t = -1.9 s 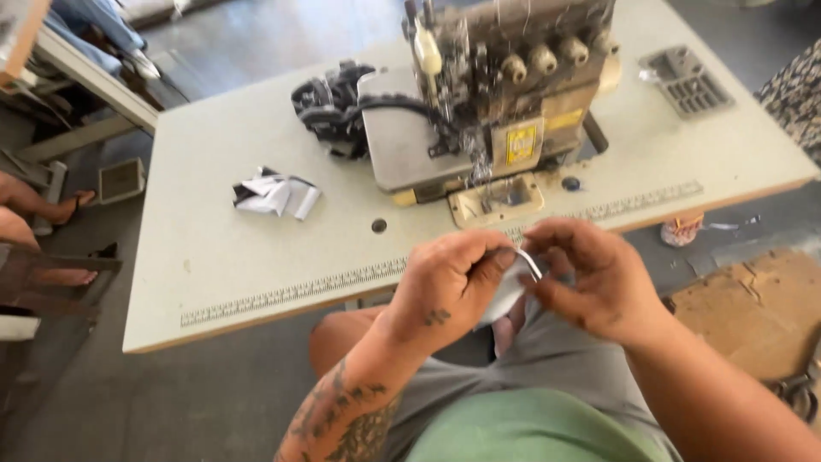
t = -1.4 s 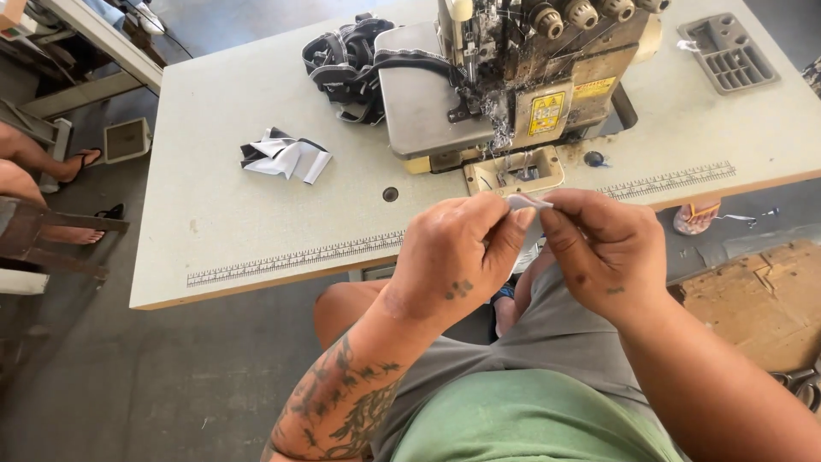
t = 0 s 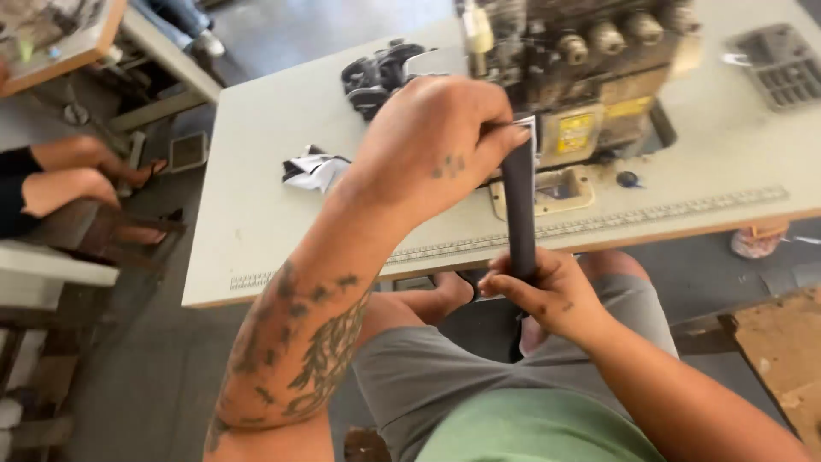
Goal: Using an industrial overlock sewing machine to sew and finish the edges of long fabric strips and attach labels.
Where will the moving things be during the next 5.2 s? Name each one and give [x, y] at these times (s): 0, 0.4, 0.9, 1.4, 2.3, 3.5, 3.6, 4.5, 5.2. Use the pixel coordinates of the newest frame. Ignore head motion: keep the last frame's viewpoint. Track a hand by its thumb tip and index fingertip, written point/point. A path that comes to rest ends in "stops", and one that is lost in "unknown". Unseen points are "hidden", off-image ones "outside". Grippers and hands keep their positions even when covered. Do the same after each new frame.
black and white fabric strip: [520, 212] [504, 214] [498, 216] [498, 218] [504, 216] [508, 248] [509, 255] [507, 222] [502, 204]
left hand: [518, 134]/[482, 146] [498, 128]/[471, 141] [489, 135]/[475, 144] [492, 138]/[478, 130] [487, 147]/[485, 134] [520, 336]/[511, 327] [526, 335]/[519, 337] [459, 144]/[452, 124] [447, 78]/[460, 76]
right hand: [486, 278]/[485, 278] [501, 287]/[492, 299] [494, 285]/[491, 294] [499, 287]/[488, 300] [508, 272]/[496, 287] [523, 353]/[531, 366] [524, 356]/[529, 366] [529, 348]/[507, 324] [526, 304]/[503, 291]

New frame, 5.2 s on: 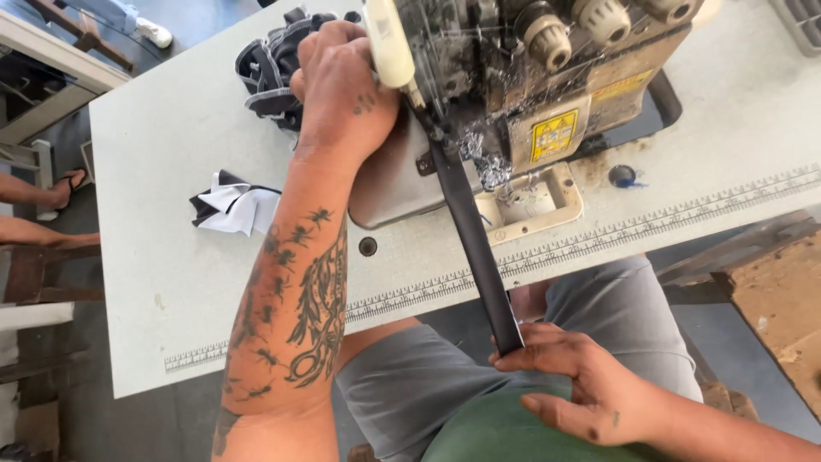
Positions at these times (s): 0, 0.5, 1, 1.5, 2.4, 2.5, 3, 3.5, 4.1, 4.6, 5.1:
black and white fabric strip: [477, 250] [463, 209] [475, 241] [482, 262] [493, 282] [494, 279] [499, 276] [488, 257] [458, 174] [451, 160] [482, 243]
bundle of sewn black strips: [276, 71] [254, 61] [261, 77] stops
left hand: [379, 76]/[396, 67] [317, 27]/[328, 32] [335, 224]/[330, 237] [517, 388]/[506, 358] [541, 400]/[536, 411] [542, 412]/[540, 424] [414, 148]/[403, 118] [394, 58]/[389, 61] outside/[316, 8] [285, 85]/[269, 77] [512, 353]/[504, 357]
right hand: [524, 398]/[493, 367] [484, 289]/[460, 270] [515, 364]/[497, 342] [537, 455]/[542, 439] [552, 454]/[525, 418] outside/[513, 417] [540, 452]/[520, 421] [547, 424]/[504, 379] [482, 288]/[460, 269] [489, 261]/[472, 236] [516, 402]/[497, 369]

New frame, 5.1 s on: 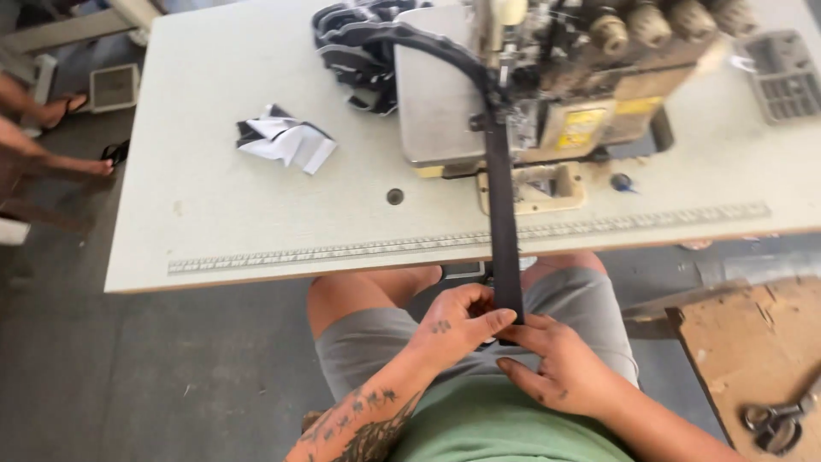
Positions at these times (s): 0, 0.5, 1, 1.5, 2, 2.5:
black and white fabric strip: [503, 218] [501, 221] [464, 216] [463, 211] [507, 252] [508, 247]
left hand: [514, 310]/[502, 318] [505, 332]/[493, 349] [467, 315]/[470, 320] [459, 303]/[460, 299] [525, 350]/[522, 369] [528, 354]/[524, 376]
right hand: [503, 362]/[490, 333] [531, 380]/[528, 365] [534, 389]/[514, 322] [520, 378]/[492, 334] [531, 388]/[530, 301] [518, 389]/[520, 306]

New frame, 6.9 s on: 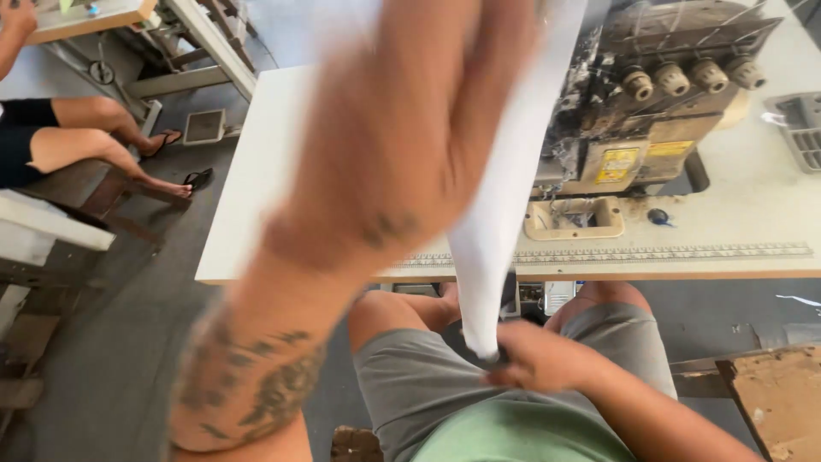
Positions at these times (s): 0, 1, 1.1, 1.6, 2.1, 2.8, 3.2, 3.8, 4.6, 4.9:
black and white fabric strip: [498, 218] [565, 288] [562, 293] [553, 299] [554, 284] [564, 265] [582, 258] [604, 265] [607, 246] [575, 247]
left hand: [512, 36]/[517, 11] [548, 285]/[552, 274] [555, 288]/[555, 281] [560, 287]/[575, 283] [547, 262]/[560, 270] [554, 262]/[546, 269] [562, 246]/[567, 281] [598, 261]/[566, 274] [622, 212]/[585, 229] [596, 169]/[569, 188]
right hand: [486, 382]/[468, 349] [551, 315]/[550, 303] [554, 316]/[549, 310] [549, 301]/[550, 293] [583, 281]/[574, 285] [570, 271]/[565, 265] [556, 283]/[561, 255] [587, 281]/[580, 270] [585, 263]/[593, 247] [542, 313]/[533, 314]

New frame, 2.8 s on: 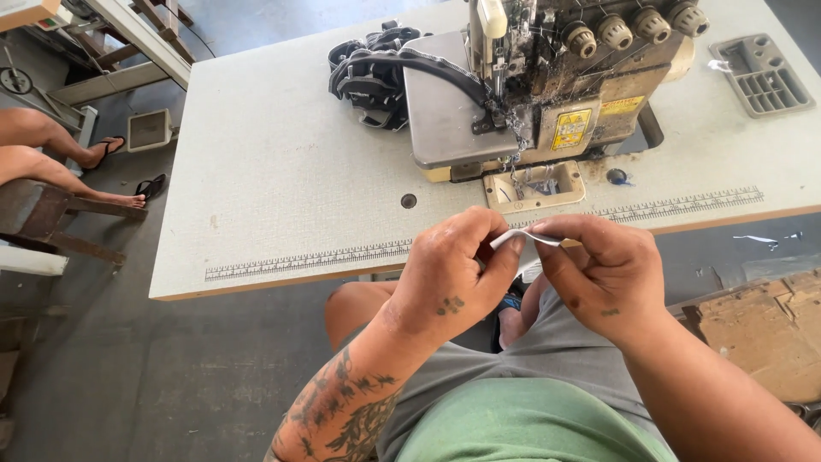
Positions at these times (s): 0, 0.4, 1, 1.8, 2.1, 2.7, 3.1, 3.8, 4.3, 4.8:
black and white fabric strip: [523, 239] [538, 230] [562, 234] [562, 215] [533, 218] [501, 214] [492, 211] [502, 216] [507, 205] [511, 214]
left hand: [513, 237]/[505, 245] [516, 220]/[525, 256] [555, 232]/[525, 248] [572, 178]/[536, 200] [543, 135]/[518, 158] [490, 132]/[476, 141] [481, 133]/[467, 135] [490, 144]/[479, 143] [490, 138]/[488, 127] [493, 148]/[487, 120]
right hand: [531, 244]/[525, 238] [516, 258]/[518, 229] [547, 253]/[540, 242] [543, 235]/[550, 217] [510, 288]/[502, 290] [498, 286]/[492, 298] [481, 280]/[489, 293] [504, 283]/[502, 303] [512, 273]/[496, 289] [519, 289]/[501, 306]

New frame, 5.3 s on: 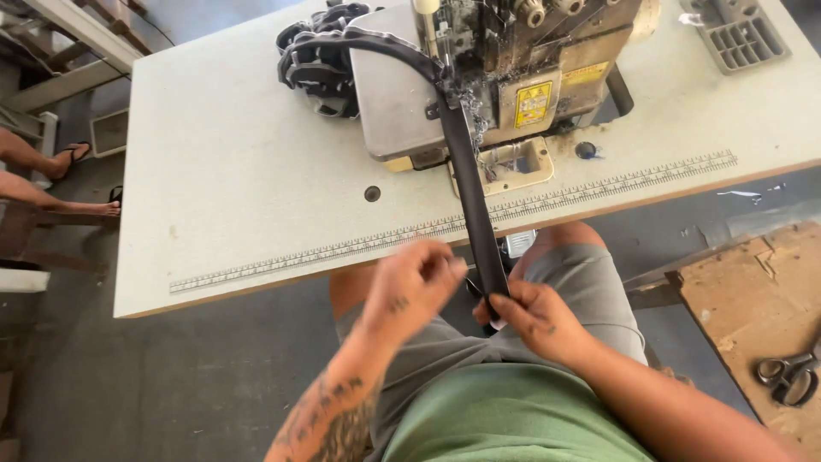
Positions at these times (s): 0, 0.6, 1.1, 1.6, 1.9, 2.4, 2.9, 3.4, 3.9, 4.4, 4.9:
black and white fabric strip: [475, 212] [474, 214] [475, 227] [477, 241] [477, 239] [478, 217] [474, 213] [471, 192] [471, 175] [455, 145] [475, 180]
left hand: [463, 264]/[450, 250] [494, 314]/[482, 292] [498, 316]/[500, 311] [500, 332]/[495, 346] [507, 351]/[496, 370] [416, 163]/[416, 150] [409, 39]/[403, 41] [410, 39]/[404, 26] [418, 40]/[412, 49] outside/[362, 5] [403, 165]/[398, 146]
right hand: [489, 289]/[483, 310] [493, 335]/[524, 343] [493, 353]/[504, 357] [520, 352]/[510, 328] [505, 378]/[476, 334] [520, 377]/[483, 343] [526, 364]/[486, 346] [498, 317]/[471, 290] [497, 285]/[469, 262] [465, 192]/[444, 181] [503, 302]/[486, 278]

